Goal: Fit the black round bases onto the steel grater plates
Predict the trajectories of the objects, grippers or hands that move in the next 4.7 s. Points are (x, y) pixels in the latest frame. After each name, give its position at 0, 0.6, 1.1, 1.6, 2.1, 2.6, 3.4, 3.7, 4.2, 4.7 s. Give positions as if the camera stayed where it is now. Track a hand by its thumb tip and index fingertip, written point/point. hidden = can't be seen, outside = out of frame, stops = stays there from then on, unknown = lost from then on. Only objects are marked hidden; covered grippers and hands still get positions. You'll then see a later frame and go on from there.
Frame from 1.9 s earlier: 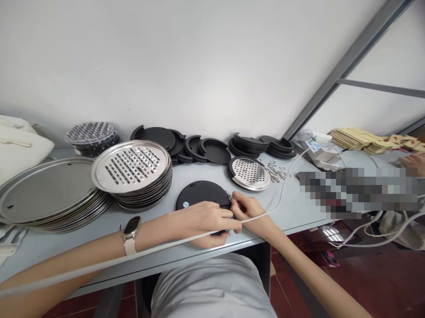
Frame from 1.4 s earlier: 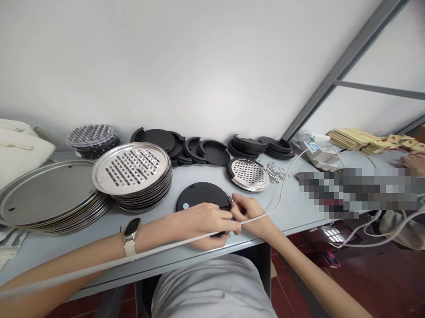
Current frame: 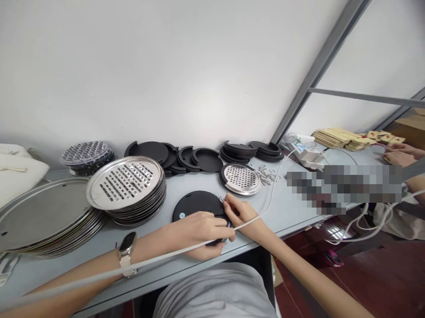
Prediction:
right hand: (224, 205)/(229, 211) (228, 212)/(235, 217) (228, 214)/(236, 219) (227, 211)/(236, 218) (224, 207)/(233, 217) stops

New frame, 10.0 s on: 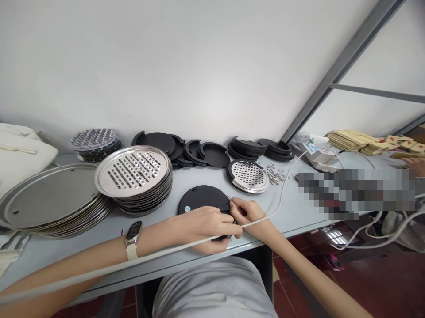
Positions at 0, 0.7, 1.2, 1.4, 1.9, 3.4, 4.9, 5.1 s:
left hand: (227, 238)/(230, 241) (227, 238)/(230, 241) (227, 235)/(231, 238) (226, 234)/(233, 238) (228, 234)/(237, 236) (230, 234)/(229, 238) stops

